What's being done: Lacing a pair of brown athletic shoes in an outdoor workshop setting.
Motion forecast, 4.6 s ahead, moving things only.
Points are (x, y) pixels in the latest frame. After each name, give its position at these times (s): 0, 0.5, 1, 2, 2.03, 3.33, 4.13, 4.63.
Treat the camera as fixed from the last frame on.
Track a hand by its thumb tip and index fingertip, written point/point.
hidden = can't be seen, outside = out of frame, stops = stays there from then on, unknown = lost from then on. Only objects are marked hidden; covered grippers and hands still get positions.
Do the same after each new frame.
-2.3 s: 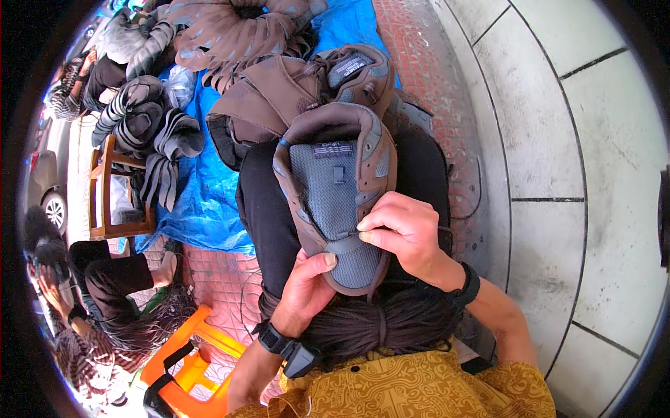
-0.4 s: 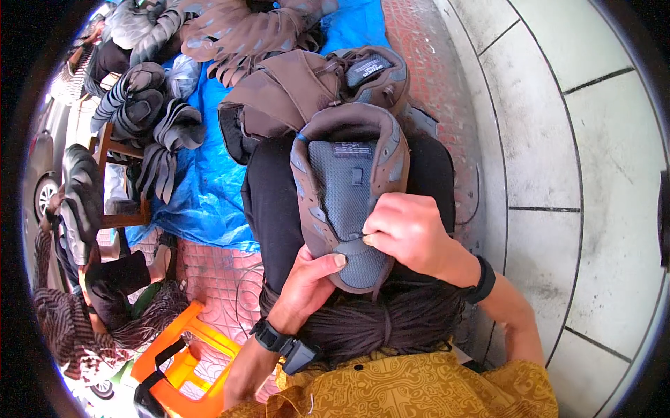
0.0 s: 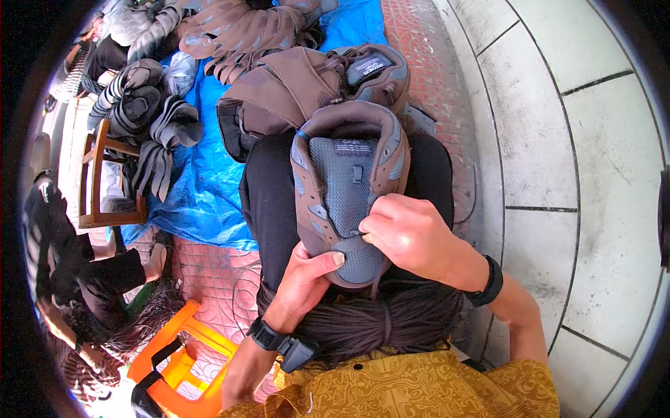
brown athletic shoe with grey mesh tongue: (350, 193) (349, 193) (349, 193) (354, 193) (353, 193) (370, 204) stops
brown shoelace: (359, 233) (362, 236) (362, 232) (355, 238) (353, 237) (324, 219) (425, 241) (572, 378)
right hand: (372, 234)/(380, 234) (369, 242)/(371, 231) (377, 233)/(379, 229) (367, 235)/(359, 227) (365, 236)/(358, 228) (430, 229)/(432, 197) (609, 126)/(595, 106) unknown

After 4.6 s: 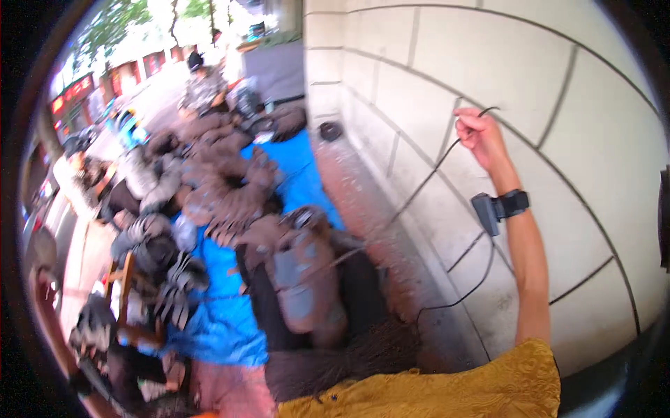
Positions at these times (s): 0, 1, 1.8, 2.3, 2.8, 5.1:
brown shoelace: (340, 259) (358, 200) (370, 234) (364, 247) (224, 173) (292, 284)
right hand: (456, 120)/(448, 117) (388, 136)/(372, 125) (434, 88)/(412, 80) (497, 99)/(487, 95) outside (451, 133)/(444, 128)

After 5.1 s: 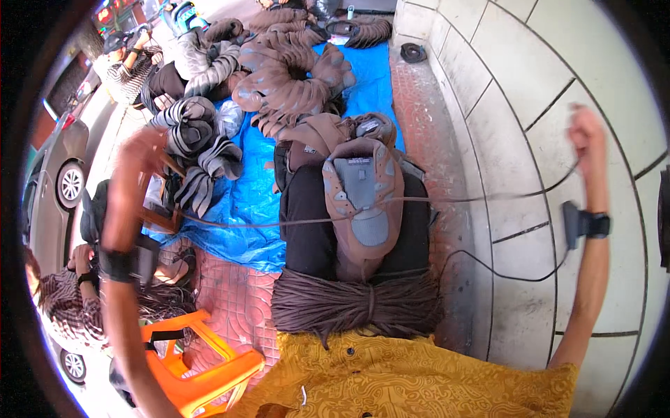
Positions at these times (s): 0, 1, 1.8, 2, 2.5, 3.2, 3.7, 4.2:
brown athletic shoe with grey mesh tongue: (363, 205) (348, 207) (351, 209) (350, 206) (353, 205) (356, 202) (362, 206) (363, 208)
brown shoelace: (354, 215) (334, 227) (338, 218) (331, 215) (330, 213) (363, 215) (367, 219) (366, 219)
left hand: (151, 138)/(162, 136) (329, 231)/(326, 227) (332, 235)/(328, 223) (327, 230)/(320, 221) (330, 224)/(320, 221) (348, 217)/(343, 214) (359, 204)/(355, 203) (365, 209)/(358, 214)
right hand: (579, 114)/(570, 104) (340, 214)/(342, 219) (342, 208)/(345, 211) (334, 209)/(333, 211) (333, 205)/(328, 201) (373, 222)/(373, 215) stops

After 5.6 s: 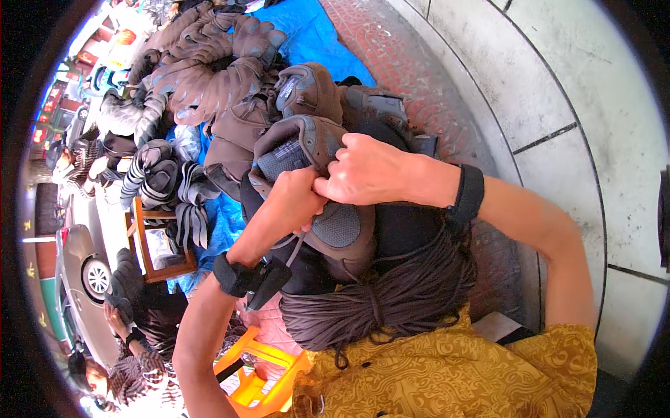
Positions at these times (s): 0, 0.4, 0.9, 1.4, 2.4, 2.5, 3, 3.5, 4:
brown athletic shoe with grey mesh tongue: (319, 190) (316, 191) (315, 186) (304, 186) (295, 201) (292, 203) (296, 198) (310, 188) (305, 201)
brown shoelace: (309, 222) (311, 218) (313, 219) (302, 211) (321, 216) (320, 220) (322, 221) (215, 176) (216, 222)
left hand: (320, 194)/(317, 204) (319, 189)/(323, 194) (325, 191)/(326, 195) (297, 203)/(301, 200) (314, 202)/(314, 181) (316, 207)/(312, 183) (355, 257)/(342, 230) (355, 255)/(353, 233) (354, 258)/(358, 226)
right hand: (335, 188)/(341, 182) (339, 188)/(350, 184) (346, 186)/(353, 184) (308, 211)/(321, 207) (316, 209)/(315, 208) (318, 210)/(314, 210) (314, 208)/(315, 204) (160, 87)/(170, 80) (167, 126)/(169, 139)

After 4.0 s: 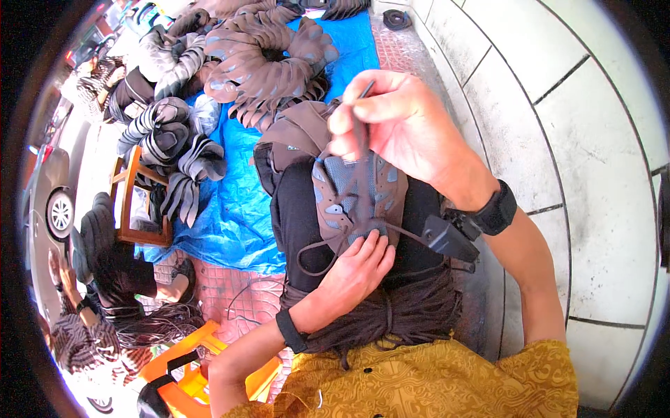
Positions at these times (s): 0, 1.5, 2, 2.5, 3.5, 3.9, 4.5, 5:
brown athletic shoe with grey mesh tongue: (360, 209) (356, 202) stops
brown shoelace: (366, 193) (364, 78) (442, 118) (347, 208) (357, 214) (348, 218) stops
left hand: (377, 271)/(390, 245) (411, 157)/(389, 118) (424, 145)/(381, 103) (97, 204)/(110, 214) (122, 182)/(129, 177) (316, 223)/(318, 217) (337, 222)/(333, 217) (337, 225)/(334, 219)

